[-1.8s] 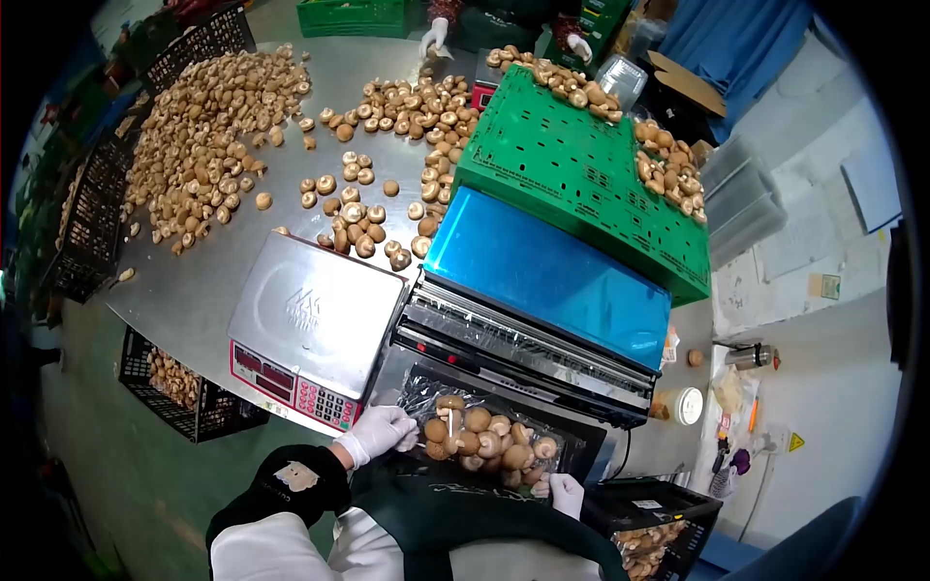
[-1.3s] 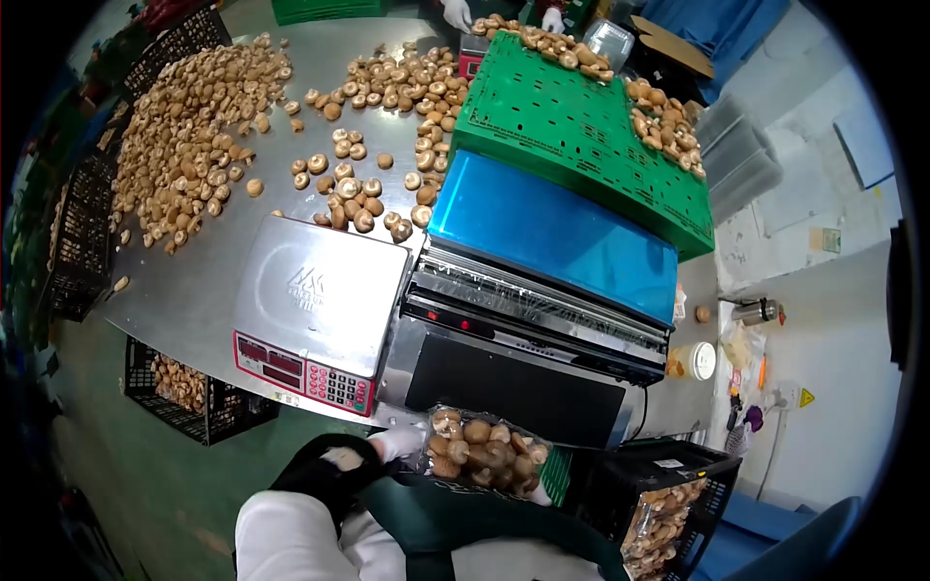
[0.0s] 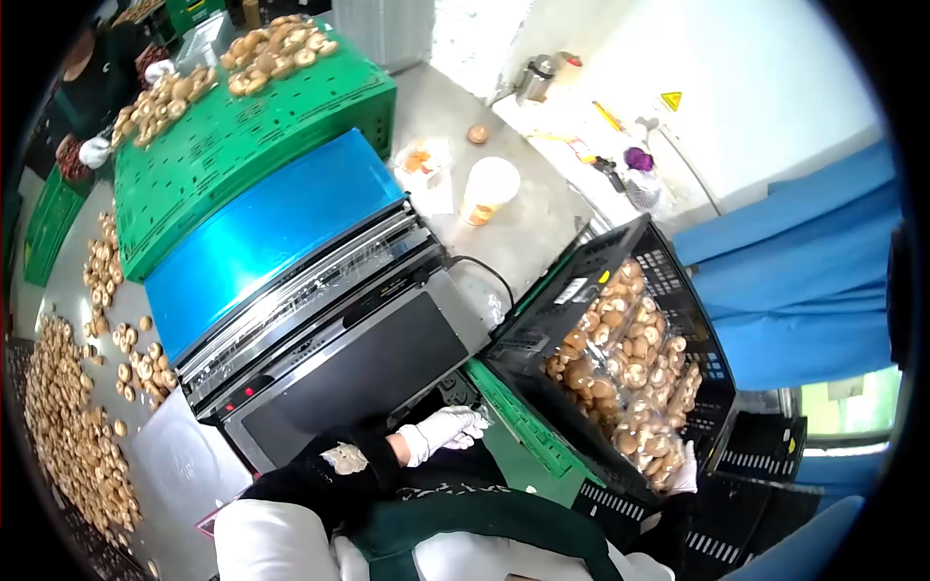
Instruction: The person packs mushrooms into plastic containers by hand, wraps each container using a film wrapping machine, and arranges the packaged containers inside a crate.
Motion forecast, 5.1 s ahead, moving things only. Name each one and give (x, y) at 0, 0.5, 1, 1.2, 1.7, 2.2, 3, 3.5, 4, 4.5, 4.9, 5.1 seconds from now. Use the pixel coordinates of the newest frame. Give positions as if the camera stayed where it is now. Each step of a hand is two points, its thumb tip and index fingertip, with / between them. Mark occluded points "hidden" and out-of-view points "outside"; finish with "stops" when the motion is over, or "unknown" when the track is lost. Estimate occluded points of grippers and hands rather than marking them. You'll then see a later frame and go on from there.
clear plastic tray of mushrooms: (650, 440) (660, 414) (667, 389) hidden hidden hidden hidden hidden hidden hidden hidden hidden
clear plastic tray of mushrooms: (170, 105) (170, 105) (170, 105) (170, 105) (170, 105) (193, 181) (251, 252) (222, 262) (222, 262) (216, 256) (231, 253) (221, 273)
left hand: (478, 417)/(485, 426) (448, 402)/(455, 410) (422, 400)/(431, 410) (368, 397)/(378, 403) (144, 322)/(148, 308) (121, 243)/(127, 236) (198, 319)/(198, 306) (214, 361)/(229, 354) (61, 374)/(76, 375) (191, 253)/(177, 227) (185, 267)/(195, 262) (163, 286)/(195, 280)
right hand: (692, 439)/(671, 437) (678, 440)/(664, 448) (639, 412)/(659, 407) (593, 298)/(601, 289) (219, 135)/(222, 137) (210, 150)/(211, 156) (338, 216)/(338, 212) (345, 262)/(319, 277) (398, 144)/(412, 155) (265, 195)/(258, 162) (302, 165)/(296, 187) (315, 177)/(300, 199)

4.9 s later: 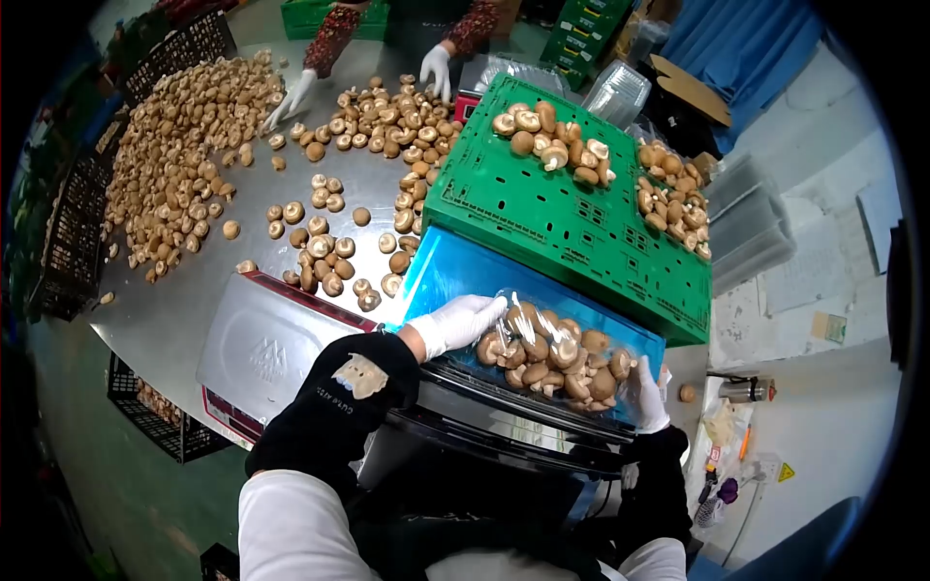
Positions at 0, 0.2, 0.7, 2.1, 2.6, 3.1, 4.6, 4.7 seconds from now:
clear plastic tray of mushrooms: (554, 356) (554, 385) (476, 490) outside outside (616, 578) hidden hidden
clear plastic tray of mushrooms: (554, 142) (554, 142) (554, 142) (554, 142) (554, 142) (554, 142) (552, 190) (552, 201)
left hand: (508, 307)/(504, 297) (500, 323)/(515, 342) (411, 459)/(421, 466) outside outside (510, 580)/outside (485, 167)/(478, 145) (483, 179)/(481, 166)
right hand: (642, 354)/(614, 349) (648, 388)/(624, 383) (555, 506)/(536, 502) outside outside outside (616, 240)/(608, 224) (618, 255)/(611, 237)

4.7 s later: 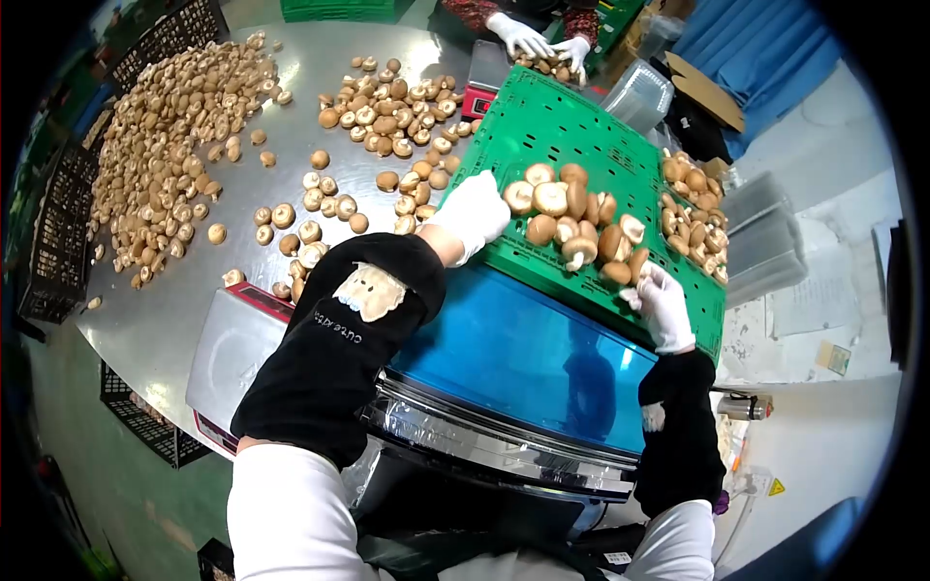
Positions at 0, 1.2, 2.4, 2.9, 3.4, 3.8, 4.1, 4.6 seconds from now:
clear plastic tray of mushrooms: (575, 224) (560, 398) (567, 398) (527, 502) (468, 521) (453, 544) (443, 538) outside
left hand: (500, 195)/(497, 178) (453, 432)/(468, 433) (529, 335)/(545, 291) (465, 458)/(477, 484) (395, 506)/(393, 512) (350, 503)/(351, 511) (401, 534)/(404, 530) outside
right hand: (641, 285)/(634, 264) (600, 482)/(580, 473) (643, 391)/(640, 367) (621, 498)/(590, 496) (528, 545)/(517, 549) (562, 556)/(545, 564) (459, 543)/(455, 547) outside

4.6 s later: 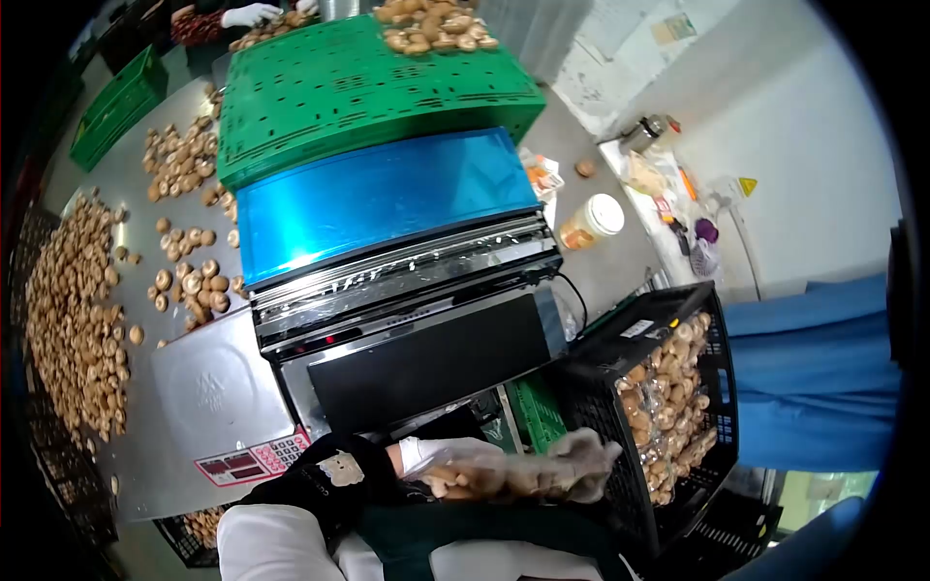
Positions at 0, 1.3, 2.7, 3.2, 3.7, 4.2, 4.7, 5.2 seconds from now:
clear plastic tray of mushrooms: (501, 478) (667, 378) (663, 371) (659, 365) hidden hidden hidden hidden
clear plastic tray of mushrooms: (273, 29) (273, 29) (273, 29) (273, 29) (273, 29) (308, 88) (346, 113) (389, 195)
left hand: (504, 483)/(521, 482) (519, 407)/(521, 418) (525, 401)/(525, 413) (523, 396)/(523, 408) (411, 285)/(425, 284) (231, 116)/(226, 116) (257, 147)/(253, 134) (308, 228)/(303, 201)
right hand: (582, 460)/(558, 449) (710, 393)/(710, 399) (687, 322)/(697, 310) (698, 378)/(704, 382) (570, 106)/(559, 107) (364, 63)/(364, 62) (424, 95)/(416, 102) (491, 187)/(487, 191)

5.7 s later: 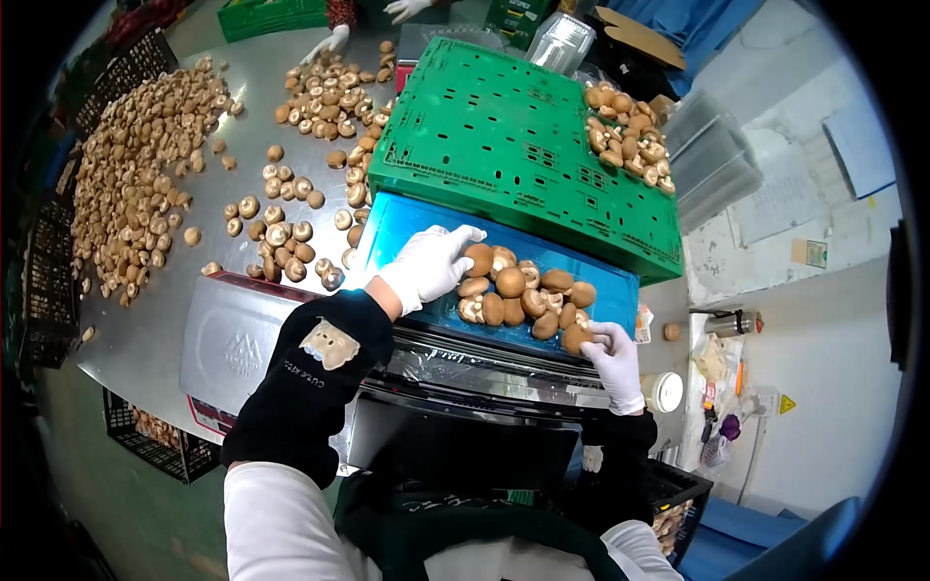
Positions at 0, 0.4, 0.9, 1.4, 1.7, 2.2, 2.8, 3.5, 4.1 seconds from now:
clear plastic tray of mushrooms: (525, 296) (523, 293) (521, 297) (521, 297) (521, 297) (521, 297) (521, 297) (520, 305) (485, 459)
left hand: (468, 262)/(477, 243) (471, 268)/(479, 240) (503, 341)/(512, 300) (481, 318)/(509, 299) (447, 306)/(472, 287) (411, 354)/(428, 355) (469, 198)/(480, 197) (464, 227)/(457, 208) (419, 412)/(436, 441)
right hand: (584, 344)/(587, 330) (578, 346)/(584, 333) (576, 365)/(578, 354) (578, 376)/(578, 364) (579, 385)/(579, 371) (584, 388)/(559, 380) (711, 373)/(704, 341) (613, 287)/(595, 272) (579, 436)/(540, 444)

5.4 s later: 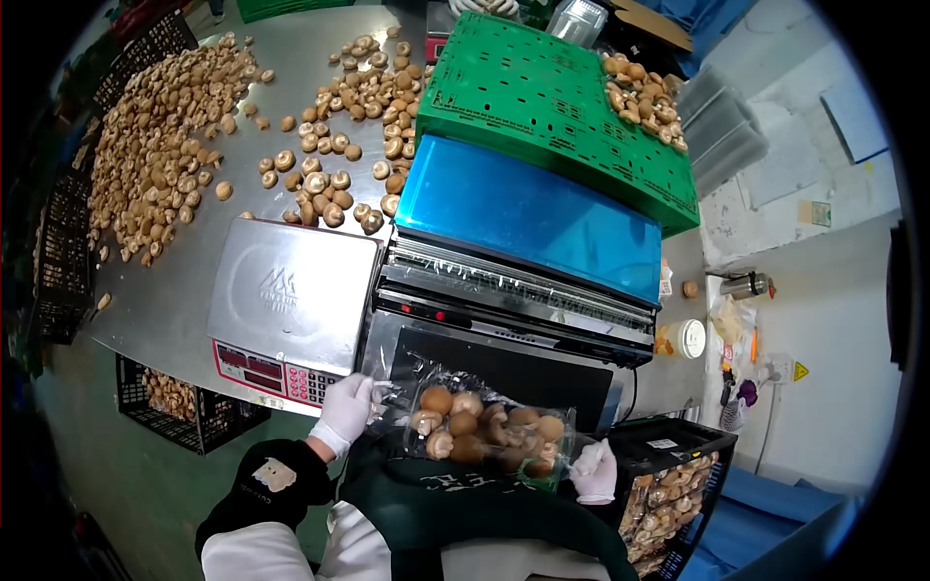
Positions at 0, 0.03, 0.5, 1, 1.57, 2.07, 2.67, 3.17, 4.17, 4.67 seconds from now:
clear plastic tray of mushrooms: (487, 433) (482, 434) (477, 439) (521, 505) (653, 554) (626, 541) hidden hidden hidden hidden
clear plastic tray of mushrooms: (645, 113) (645, 113) (645, 113) (645, 113) (645, 113) (645, 113) (645, 113) (645, 117) (581, 206) (565, 217)
left hand: (369, 383)/(373, 397) (366, 389)/(368, 402) (456, 431)/(466, 439) (525, 504)/(540, 504) (584, 523)/(567, 530) (573, 449)/(564, 460) (544, 390)/(536, 401) (564, 304)/(575, 319) (519, 190)/(516, 177) (521, 250)/(521, 224)
right hand: (602, 439)/(600, 460) (599, 443)/(597, 463) (486, 458)/(476, 455) (597, 513)/(576, 489) (704, 555)/(695, 539) (673, 556)/(669, 557) (760, 283)/(754, 282) (682, 152)/(677, 149) (639, 260)/(641, 256) (633, 248)/(635, 244)

